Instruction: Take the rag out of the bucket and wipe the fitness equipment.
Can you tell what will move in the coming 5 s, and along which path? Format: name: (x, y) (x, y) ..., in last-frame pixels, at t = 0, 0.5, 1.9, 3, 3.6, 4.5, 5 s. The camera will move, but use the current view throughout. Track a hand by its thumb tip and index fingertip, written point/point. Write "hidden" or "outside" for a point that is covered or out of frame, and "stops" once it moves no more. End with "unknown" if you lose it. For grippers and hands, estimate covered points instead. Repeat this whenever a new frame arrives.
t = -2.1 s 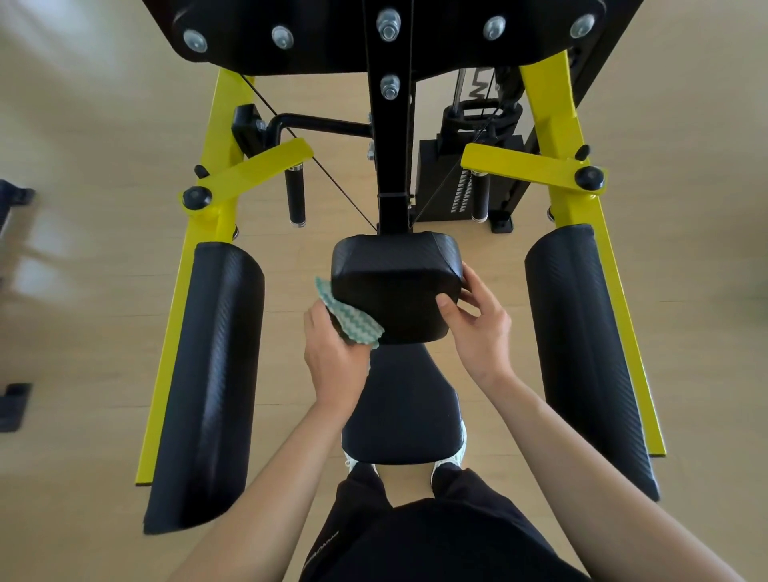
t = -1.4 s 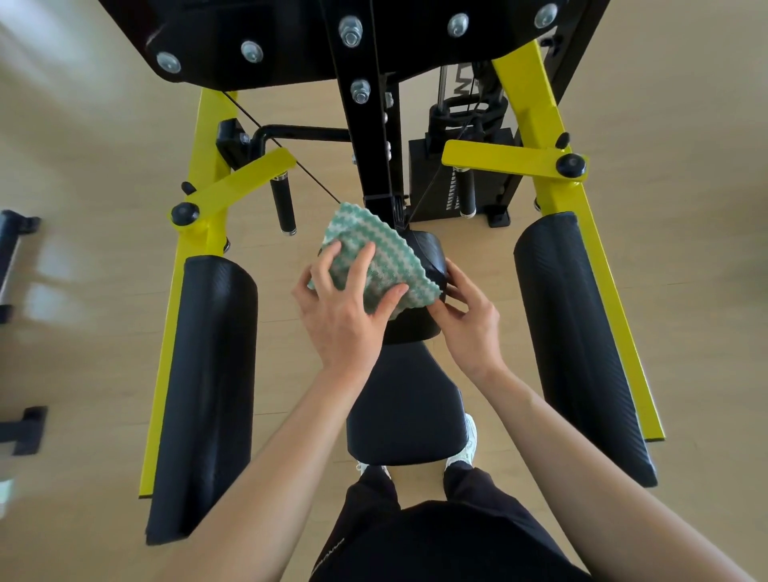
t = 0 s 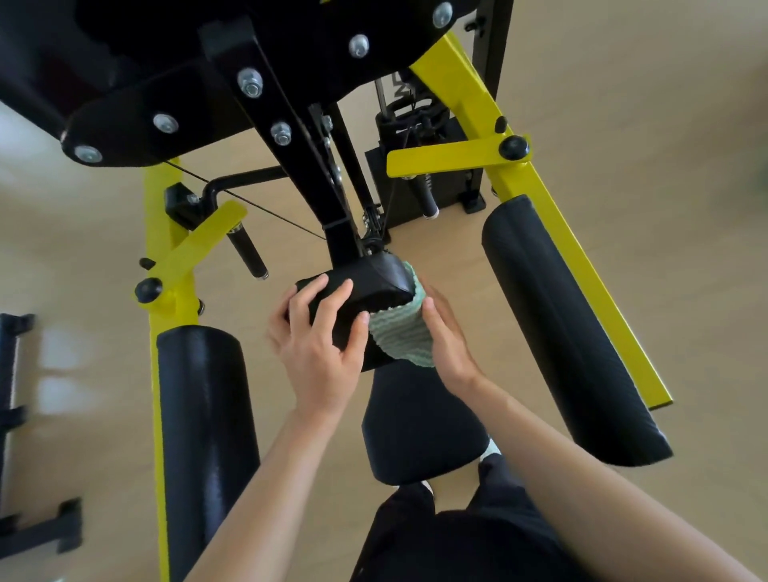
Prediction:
green and white striped rag: (403, 324) (403, 304) (408, 348) (382, 335) (389, 348) (367, 334) (386, 359)
left hand: (357, 308)/(342, 285) (357, 308)/(339, 285) (349, 311)/(335, 285) (332, 355)/(292, 340) (349, 357)/(346, 361) (326, 344)/(317, 356) (349, 369)/(346, 373)
right hand: (424, 295)/(412, 277) (363, 327)/(403, 256) (405, 321)/(413, 320) (423, 307)/(399, 324) (419, 302)/(392, 324) (410, 317)/(422, 310) (432, 342)/(433, 350)

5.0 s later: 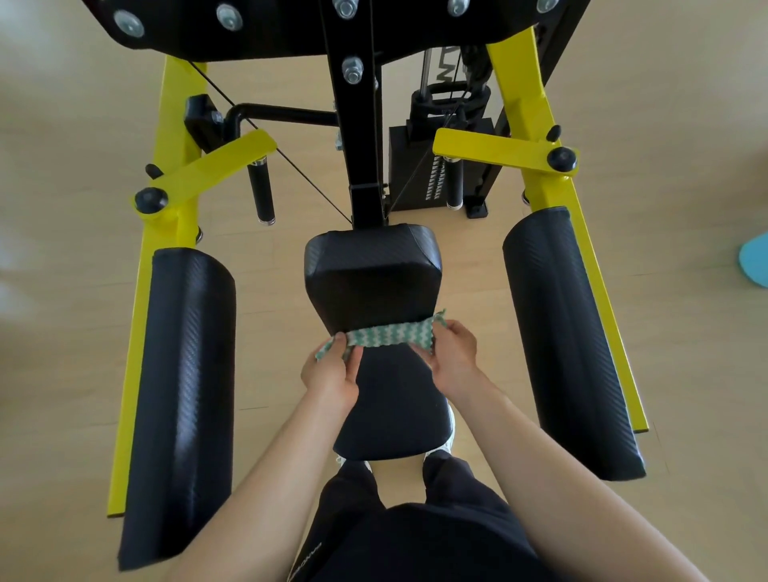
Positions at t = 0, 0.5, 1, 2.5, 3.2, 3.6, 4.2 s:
green and white striped rag: (384, 334) (390, 339) (361, 289) (382, 423) (401, 414) (389, 371) (382, 416)
left hand: (346, 335)/(339, 338) (369, 353)/(369, 354) (317, 292)/(318, 285) (351, 423)/(337, 413) (396, 438)/(385, 407) (381, 381)/(373, 354) (330, 429)/(322, 414)
right hand: (432, 328)/(433, 335) (405, 332)/(404, 333) (413, 280)/(410, 268) (423, 403)/(430, 416) (406, 433)/(412, 404) (392, 377)/(398, 350) (357, 440)/(354, 405)

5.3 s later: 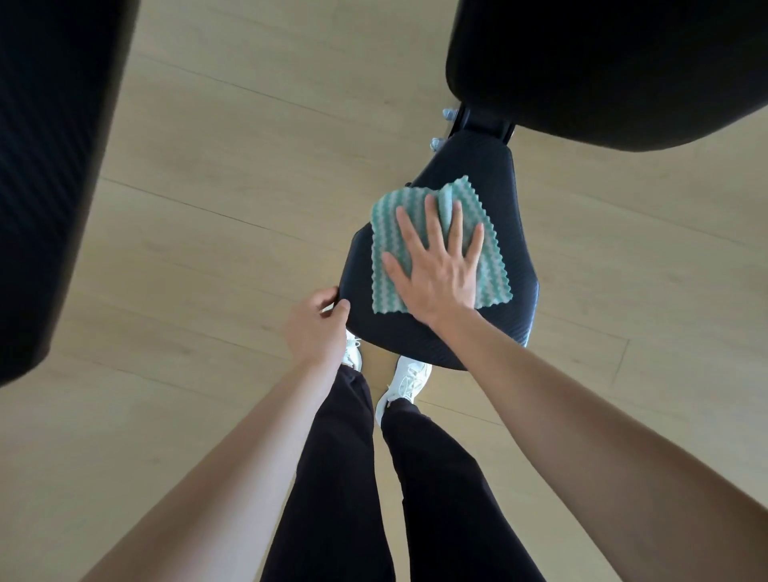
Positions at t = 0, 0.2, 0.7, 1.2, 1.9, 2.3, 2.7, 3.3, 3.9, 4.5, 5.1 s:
green and white striped rag: (437, 248) (418, 230) (479, 195) (465, 240) (464, 329) (437, 314) (431, 305) (391, 272) (378, 321) (450, 218) (471, 257)
left hand: (343, 301)/(343, 289) (342, 295)/(340, 290) (410, 315)/(385, 245) (413, 312)/(388, 244) (394, 311)/(385, 250) (336, 298)/(351, 259) (462, 345)/(462, 295) (401, 249)/(357, 212) (388, 317)/(372, 324) (473, 216)/(446, 158) (418, 253)/(427, 206)
right hand: (389, 251)/(408, 208) (363, 243)/(371, 202) (465, 197)/(506, 165) (421, 244)/(438, 200) (412, 348)/(447, 309) (419, 340)/(437, 294) (482, 344)/(497, 311) (451, 339)/(488, 306) (450, 339)/(488, 306) (446, 326)/(488, 294) (437, 272)/(457, 241)

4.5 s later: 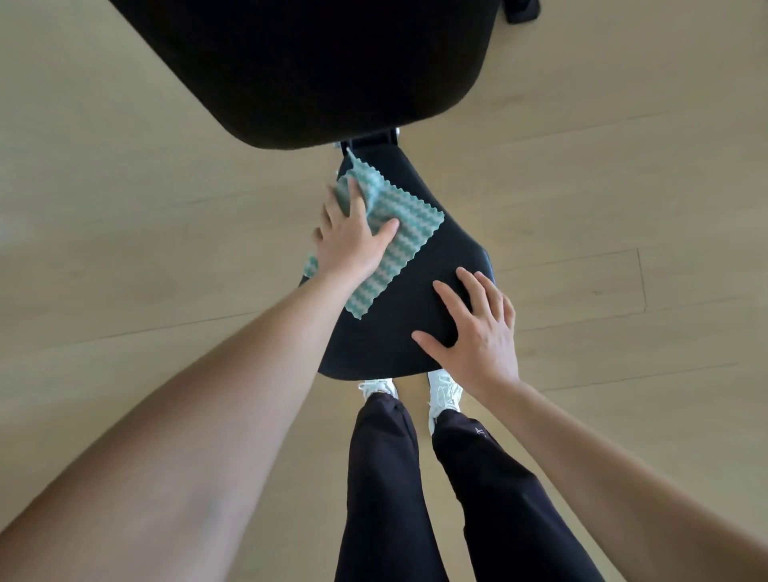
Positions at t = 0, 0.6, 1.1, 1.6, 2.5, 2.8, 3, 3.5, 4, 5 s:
green and white striped rag: (378, 230) (407, 257) (383, 191) (463, 298) (468, 328) (438, 353) (398, 356) (372, 344) (321, 319) (368, 256)
left hand: (395, 219)/(347, 181) (354, 278)/(342, 233) (414, 319)/(346, 258) (416, 317)/(349, 263) (462, 357)/(458, 325) (394, 357)/(406, 348) (354, 367)/(361, 351) (372, 378)/(380, 386) (320, 351)/(320, 346) (351, 294)/(337, 260)
right hand: (419, 329)/(443, 281) (385, 285)/(390, 248) (369, 202)/(395, 145) (448, 310)/(498, 274) (478, 320)/(480, 323) (445, 352)/(445, 363) (432, 372)/(428, 381) (406, 381)/(393, 344) (328, 356)/(321, 308) (363, 286)/(368, 242)

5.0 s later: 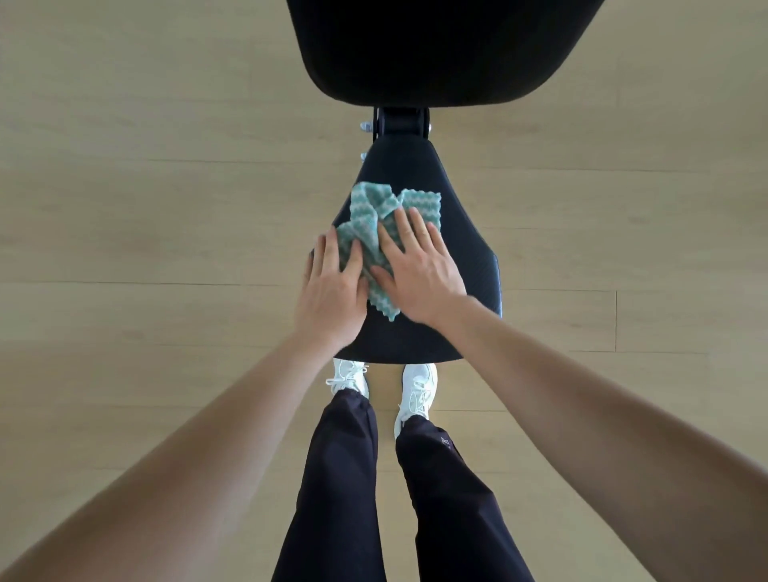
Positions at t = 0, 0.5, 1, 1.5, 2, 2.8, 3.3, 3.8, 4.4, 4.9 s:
green and white striped rag: (384, 238) (434, 222) (445, 315) outside hidden outside outside outside outside outside
left hand: (360, 271)/(351, 237) (423, 258)/(432, 224) (427, 329)/(430, 337) (734, 94)/outside unknown
right hand: (373, 266)/(385, 225) (436, 246)/(455, 208) (461, 343)/(457, 360) outside unknown

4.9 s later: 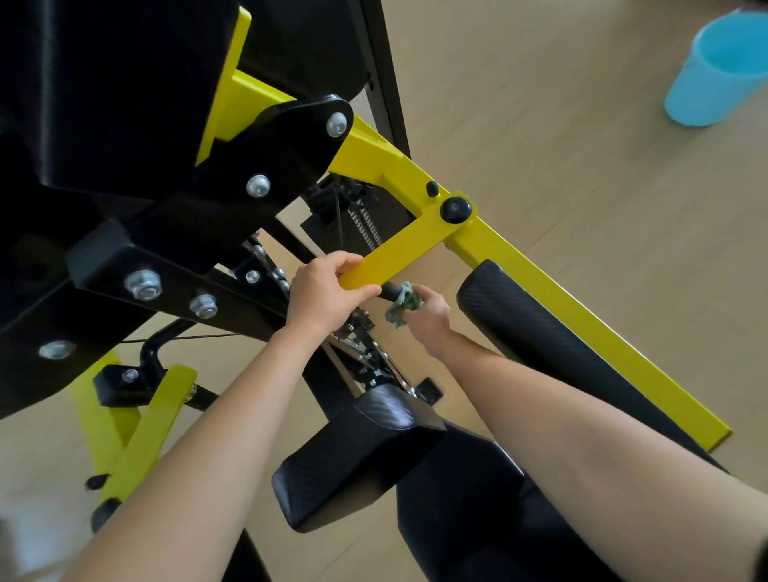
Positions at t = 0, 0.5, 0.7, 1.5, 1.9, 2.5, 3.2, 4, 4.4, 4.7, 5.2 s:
green and white striped rag: (403, 304) (398, 297) (388, 313) (403, 280) (397, 282) (377, 295) (373, 320) (222, 448) (216, 432) (227, 438) (242, 432)
yellow pivoting lever with black grip: (146, 439) (146, 439) (146, 439) (146, 439) (146, 439) (146, 439) (146, 439) (153, 436) (164, 438) (172, 447) (171, 448)
left hand: (379, 286)/(358, 257) (378, 283)/(357, 257) (375, 281)/(355, 254) (369, 274)/(355, 246) (369, 271)/(354, 242) (368, 278)/(354, 244) (318, 319)/(316, 283) (215, 463)/(199, 459) (213, 443)/(199, 438) (238, 436)/(228, 423) (235, 444)/(235, 429)
right hand: (398, 310)/(400, 293) (394, 304)/(398, 288) (394, 306)/(393, 303) (400, 285)/(390, 269) (400, 299)/(386, 279) (391, 295)/(378, 291) (373, 319)/(368, 303) (205, 393)/(160, 386) (246, 391)/(186, 397) (250, 409)/(206, 414) (249, 431)/(211, 419)

